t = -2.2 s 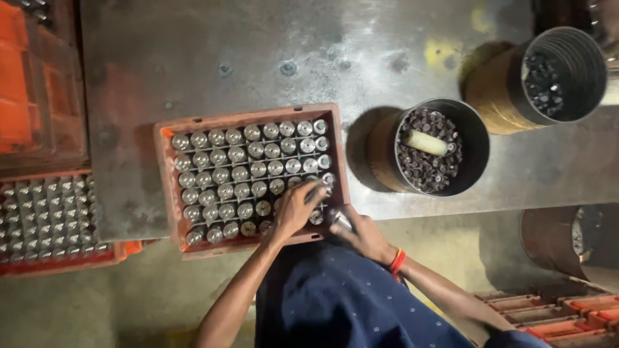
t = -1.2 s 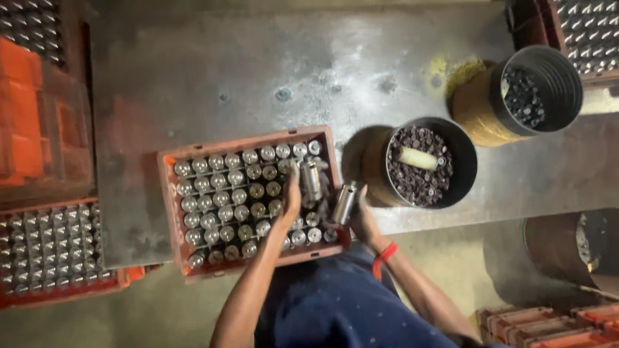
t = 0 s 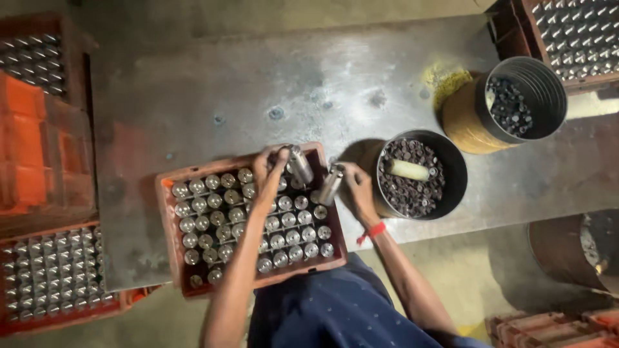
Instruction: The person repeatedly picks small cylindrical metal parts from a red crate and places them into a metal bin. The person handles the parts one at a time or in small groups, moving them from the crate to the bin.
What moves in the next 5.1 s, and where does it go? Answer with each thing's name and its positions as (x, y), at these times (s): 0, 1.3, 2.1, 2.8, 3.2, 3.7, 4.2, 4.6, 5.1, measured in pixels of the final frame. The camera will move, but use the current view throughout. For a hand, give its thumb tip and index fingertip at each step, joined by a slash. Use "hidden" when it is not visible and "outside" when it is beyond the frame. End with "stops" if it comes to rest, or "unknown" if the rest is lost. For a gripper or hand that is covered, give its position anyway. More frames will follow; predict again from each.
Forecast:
handful of small dark metal parts: hidden (258, 269) (271, 310) (233, 306) (251, 255) (238, 256) (215, 277) (195, 290) (219, 275)
left hand: (281, 153)/(276, 152) (260, 261)/(259, 256) (265, 303)/(265, 298) (228, 298)/(229, 293) (230, 251)/(242, 245) (245, 235)/(258, 227) (197, 265)/(210, 263) (177, 280)/(193, 278) (207, 259)/(222, 270)
right hand: (331, 175)/(331, 168) (383, 194)/(381, 183) (388, 172)/(382, 176) (405, 161)/(404, 165) (275, 235)/(274, 237) (216, 247)/(217, 245) (231, 246)/(234, 234) (219, 279)/(219, 271) (223, 255)/(222, 245)

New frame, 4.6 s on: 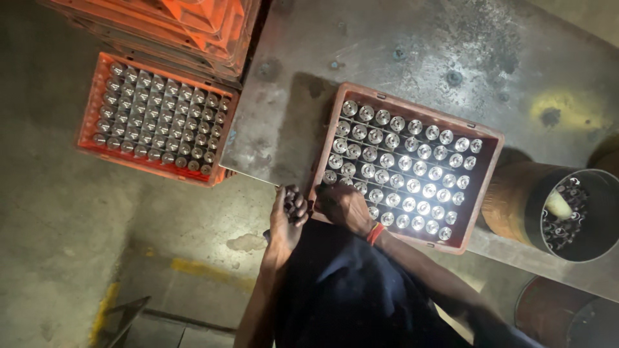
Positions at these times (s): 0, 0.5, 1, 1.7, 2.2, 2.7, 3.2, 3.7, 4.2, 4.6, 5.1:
handful of small dark metal parts: (294, 204) (317, 201) (308, 197) (325, 192) (310, 190) (317, 187) (321, 181) (319, 179) (310, 179) (324, 171) (311, 177)
left hand: (281, 187)/(295, 192) (313, 182)/(320, 198) (306, 176)/(313, 178) (333, 179)/(332, 182) (308, 169)/(314, 178) (310, 165)/(317, 179) (323, 164)/(329, 162) (315, 161)/(322, 161) (306, 163)/(311, 157) (324, 156)/(327, 154) (309, 157)/(316, 161)
right hand: (318, 205)/(320, 198) (335, 186)/(334, 177) (335, 172)/(331, 165) (335, 188)/(333, 171) (334, 163)/(336, 154) (343, 160)/(345, 150) (336, 161)/(332, 153) (347, 152)/(348, 148) (349, 138)/(346, 126) (337, 149)/(333, 139) (348, 105)/(351, 99)

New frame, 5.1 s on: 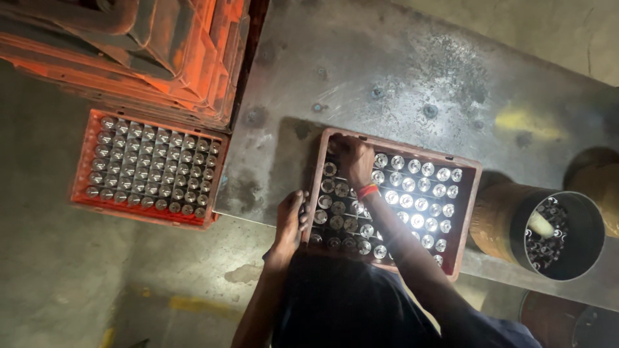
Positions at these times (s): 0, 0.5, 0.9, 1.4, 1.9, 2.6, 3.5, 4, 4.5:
handful of small dark metal parts: (303, 212) (317, 222) (309, 242) (326, 244) (326, 246) (332, 246) (347, 250) (361, 263) (353, 250)
left hand: (300, 193)/(307, 196) (318, 211)/(317, 200) (304, 225)/(310, 227) (333, 231)/(334, 234) (328, 230)/(336, 228) (339, 231)/(341, 230) (355, 237)/(358, 237) (379, 251)/(377, 247) (358, 235)/(365, 235)
right hand: (333, 142)/(335, 137) (327, 222)/(326, 213) (334, 252)/(330, 242) (346, 239)/(345, 232) (344, 244)/(345, 234) (352, 251)/(354, 244) (372, 248)/(371, 238) (379, 255)/(379, 249) (379, 255)/(380, 249)

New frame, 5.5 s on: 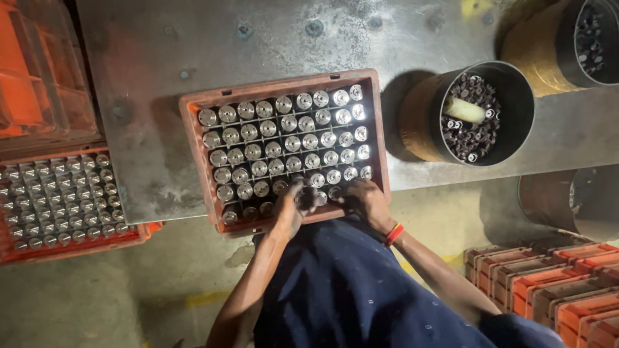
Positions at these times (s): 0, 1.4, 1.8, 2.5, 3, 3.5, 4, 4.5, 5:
metal bin of dark parts with brown wrapping: (472, 115) (472, 115) (472, 115) (472, 115) (472, 115) (472, 115) (472, 115) (472, 115) (485, 94)
handful of small dark metal parts: (306, 199) (315, 193) (326, 201) (303, 199) (257, 210) (222, 216) hidden hidden hidden
left hand: (300, 181)/(310, 183) (322, 178)/(325, 181) (337, 200)/(341, 197) (296, 179)/(309, 183) (251, 198)/(251, 191) (222, 204)/(225, 200) (252, 182)/(255, 180) (343, 177)/(346, 172) (454, 118)/(440, 118)
right hand: (342, 199)/(340, 191) (343, 203)/(347, 189) (363, 192)/(363, 183) (361, 184)/(363, 174) (278, 191)/(276, 181) (270, 175)/(273, 167) (445, 122)/(456, 113) (445, 113)/(444, 113) (443, 102)/(446, 95)

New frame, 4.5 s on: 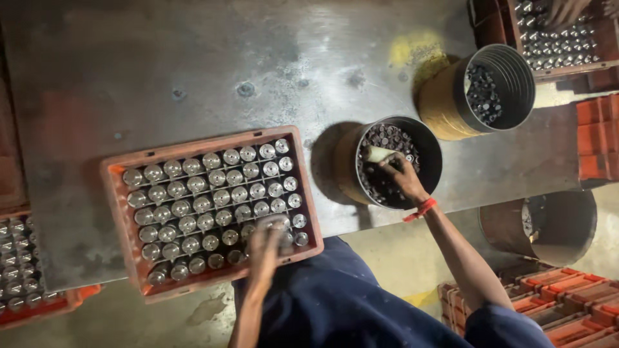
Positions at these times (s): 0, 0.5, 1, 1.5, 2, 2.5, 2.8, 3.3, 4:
metal bin of dark parts with brown wrapping: (392, 163) (402, 144) (418, 111) (414, 110) (391, 118) stops
handful of small dark metal parts: hidden hidden (396, 127) (417, 117) (228, 234) (183, 261) (186, 256) (183, 257) (187, 251)
left hand: (282, 227)/(286, 221) (385, 164)/(377, 163) (368, 152)/(367, 152) (194, 250)/(209, 232) (219, 221)/(242, 209) (160, 249)/(177, 253) (168, 243)/(182, 246) (169, 242)/(182, 238) (174, 233)/(184, 225)
right hand: (375, 160)/(376, 159) (371, 151)/(375, 144) (381, 118)/(379, 103) (419, 92)/(410, 92) (214, 229)/(212, 224) (197, 229)/(195, 223) (198, 226)/(194, 219) (202, 209)/(202, 205) (201, 207)/(201, 197)

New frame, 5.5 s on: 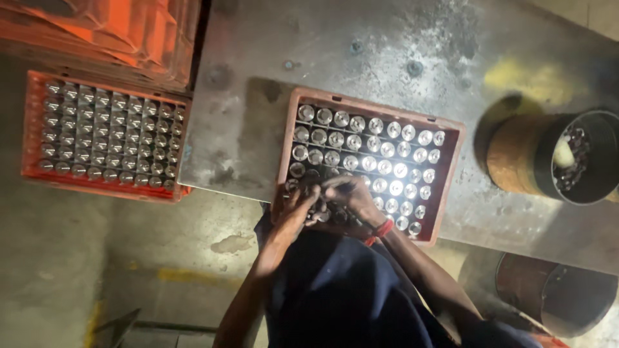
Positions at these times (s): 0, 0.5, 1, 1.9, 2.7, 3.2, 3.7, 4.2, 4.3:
handful of small dark metal parts: (315, 207) (300, 204) (307, 199) (308, 193) (312, 188) (319, 184) (313, 186) (315, 204) (305, 204)
left hand: (316, 186)/(320, 186) (295, 189)/(294, 189) (306, 180)/(311, 180) (305, 175)/(313, 178) (307, 167)/(313, 171) (311, 160)/(313, 159) (308, 166)/(314, 169) (313, 190)/(320, 192) (306, 189)/(312, 189)
right hand: (326, 193)/(323, 181) (323, 197)/(322, 188) (339, 179)/(338, 173) (331, 166)/(332, 158) (335, 136)/(337, 130) (325, 172)/(325, 164) (342, 111)/(346, 105) (352, 196)/(353, 189) (348, 203)/(347, 196)

